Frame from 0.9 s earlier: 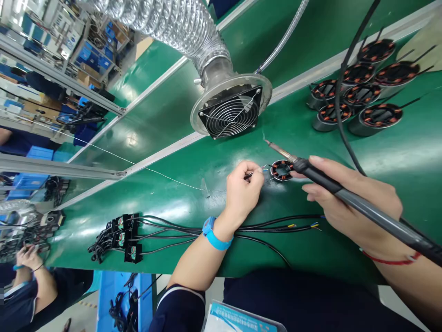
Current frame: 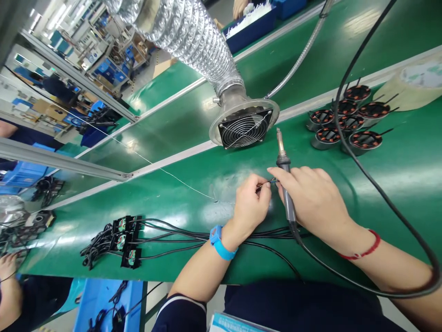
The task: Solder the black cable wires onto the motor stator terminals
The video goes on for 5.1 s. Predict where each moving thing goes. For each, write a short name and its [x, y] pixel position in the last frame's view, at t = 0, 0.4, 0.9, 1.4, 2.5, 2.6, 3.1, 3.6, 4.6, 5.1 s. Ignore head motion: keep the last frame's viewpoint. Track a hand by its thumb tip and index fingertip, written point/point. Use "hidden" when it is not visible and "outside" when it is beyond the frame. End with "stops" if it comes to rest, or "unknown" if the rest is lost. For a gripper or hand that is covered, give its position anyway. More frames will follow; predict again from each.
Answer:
soldering iron: [286, 184] [307, 181] [310, 184] [301, 189] [348, 221] [347, 221] [349, 221] [323, 198] [310, 194] [310, 194]
left hand: [268, 184]/[267, 190] [268, 180]/[265, 183] [276, 180]/[273, 184] [266, 184]/[265, 185] [268, 182]/[268, 186] [268, 182]/[268, 185] [268, 180]/[268, 186] [268, 180]/[268, 185] [269, 180]/[266, 184] [275, 185]/[275, 187]
right hand: [278, 182]/[269, 173] [285, 179]/[281, 162] [283, 180]/[282, 159] [281, 184]/[274, 166] [312, 207]/[310, 208] [311, 207]/[309, 208] [311, 205]/[311, 203] [296, 185]/[287, 168] [281, 184]/[279, 165] [283, 185]/[280, 167]

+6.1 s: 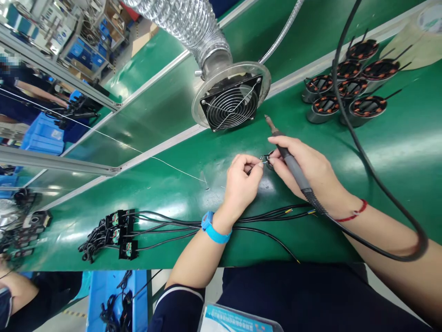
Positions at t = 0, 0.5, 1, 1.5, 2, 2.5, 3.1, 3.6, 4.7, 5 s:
soldering iron: [292, 165] [355, 198] [354, 199] [355, 196] [314, 166] [292, 166] [290, 170] [295, 171] [300, 170] [301, 174]
motor stator with copper coils: [272, 160] [280, 159] [280, 159] [280, 159] [279, 159] [275, 159] [268, 166] [274, 166] [283, 182] [284, 184]
black cable with colored wires: [196, 222] [202, 221] [203, 218] [204, 218] [203, 220] [199, 222] [191, 223] stops
left hand: [261, 164]/[261, 166] [262, 166]/[263, 167] [261, 165]/[263, 167] [260, 163]/[263, 167] [261, 163]/[264, 168] [261, 165]/[260, 163] [263, 162]/[258, 167] [263, 163]/[259, 167] [266, 171]/[261, 175] [271, 171]/[262, 176]
right hand: [273, 159]/[265, 141] [312, 185]/[313, 178] [308, 185]/[310, 180] [311, 184]/[312, 169] [284, 161]/[271, 144] [277, 162]/[265, 147] [269, 168]/[257, 152] [273, 170]/[263, 150] [274, 168]/[264, 152] [275, 171]/[260, 159]

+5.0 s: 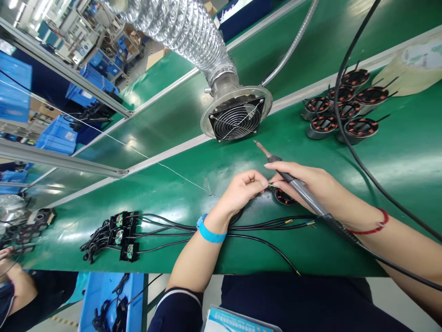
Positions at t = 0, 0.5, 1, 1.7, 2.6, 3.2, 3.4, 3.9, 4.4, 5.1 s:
soldering iron: [298, 185] [298, 180] [292, 189] [298, 186] [302, 185] [278, 191] [276, 193] [289, 186] stops
motor stator with copper coils: [283, 195] [282, 193] [274, 188] [279, 186] [277, 187] [275, 186] stops
left hand: [271, 182]/[262, 186] [267, 179]/[262, 182] [258, 175]/[254, 179] [263, 181]/[261, 184] [262, 179]/[260, 182] [263, 179]/[260, 183] [264, 180]/[260, 183] [263, 180]/[259, 182] stops
right hand: [274, 182]/[261, 170] [272, 177]/[264, 159] [268, 179]/[260, 168] [274, 177]/[264, 166] [275, 176]/[266, 164] [274, 182]/[254, 175] [272, 183]/[251, 176] [268, 179]/[259, 165] stops

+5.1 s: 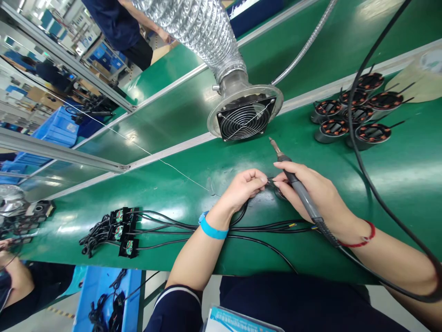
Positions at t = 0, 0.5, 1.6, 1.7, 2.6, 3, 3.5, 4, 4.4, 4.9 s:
soldering iron: [300, 189] [293, 189] [302, 195] [298, 195] [397, 141] [325, 182] [299, 186] [291, 188] [293, 189] [288, 190]
motor stator with copper coils: [278, 187] [279, 184] [205, 152] stops
motor stator with copper coils: [371, 136] [371, 136] [371, 136] [371, 136] [368, 136] [301, 173] [272, 187] stops
left hand: [268, 179]/[263, 182] [263, 175]/[261, 180] [238, 178]/[237, 170] [264, 189]/[254, 173] [256, 197]/[257, 198] [256, 196]/[255, 197] [265, 190]/[261, 193] [253, 196]/[256, 200] [266, 187]/[265, 191] [264, 184]/[258, 190]
right hand: [278, 180]/[270, 167] [274, 184]/[268, 169] [278, 186]/[269, 173] [273, 190]/[266, 175] [363, 138]/[366, 138] [305, 180]/[295, 179] [280, 189]/[274, 173] [269, 191]/[270, 169] [273, 195]/[273, 172] [270, 194]/[268, 172]

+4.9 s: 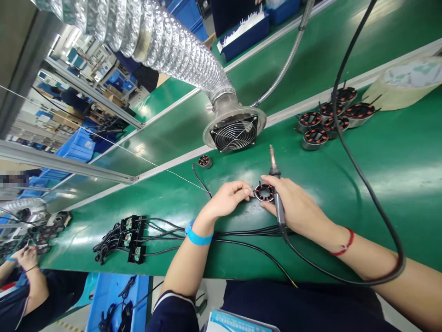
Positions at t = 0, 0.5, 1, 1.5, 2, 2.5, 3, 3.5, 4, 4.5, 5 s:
soldering iron: [278, 195] [278, 198] [290, 190] [341, 183] [333, 186] [331, 190] [330, 200] [287, 195] [319, 197] [320, 203] [315, 205]
black cable with colored wires: [235, 234] [235, 234] [263, 232] [255, 211] [264, 210] [283, 217] [275, 227] [241, 228] [234, 222] [232, 218] [232, 218]
left hand: [255, 190]/[251, 196] [257, 181]/[253, 190] [268, 221]/[265, 218] [258, 214]/[254, 214] [263, 214]/[257, 216] [282, 190]/[280, 211] [302, 206]/[283, 212] [253, 190]/[253, 192] [255, 186]/[256, 189] stops
right hand: [262, 199]/[259, 179] [265, 198]/[259, 182] [272, 192]/[268, 169] [298, 176]/[306, 157] [293, 184]/[298, 162] [291, 191]/[296, 165] [290, 202]/[296, 179] [277, 193]/[264, 179] [290, 191]/[287, 181] [293, 196]/[289, 198] [290, 198]/[285, 201]

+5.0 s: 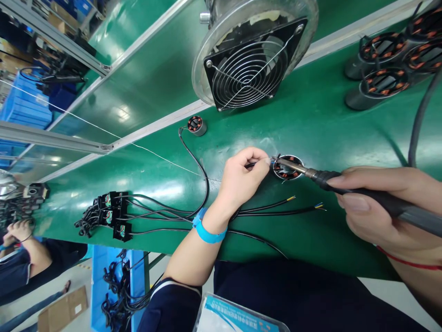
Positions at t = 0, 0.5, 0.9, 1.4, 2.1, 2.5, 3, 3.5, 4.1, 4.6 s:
soldering iron: [390, 205] [367, 191] [337, 185] [328, 181] [290, 177] [295, 187] [325, 169] [322, 169] [298, 165] [389, 229]
motor stator with copper coils: [288, 168] [288, 168] [287, 168] [285, 167] [273, 171] [270, 168] [282, 169] [282, 171] [278, 168] [285, 168]
left hand: [269, 158]/[268, 165] [268, 159]/[268, 164] [268, 158]/[268, 163] [267, 157]/[266, 163] [263, 164]/[261, 170] [260, 161]/[257, 166] [271, 158]/[268, 163] [273, 162]/[269, 169] [262, 163]/[258, 169] [266, 165]/[263, 175]
right hand: [334, 186]/[320, 190] [311, 177]/[313, 154] [293, 174]/[292, 144] [288, 172]/[290, 140] [277, 163]/[261, 148] [270, 171]/[260, 158] [281, 157]/[294, 127] [278, 161]/[285, 134] [272, 161]/[266, 136] [320, 198]/[325, 189]

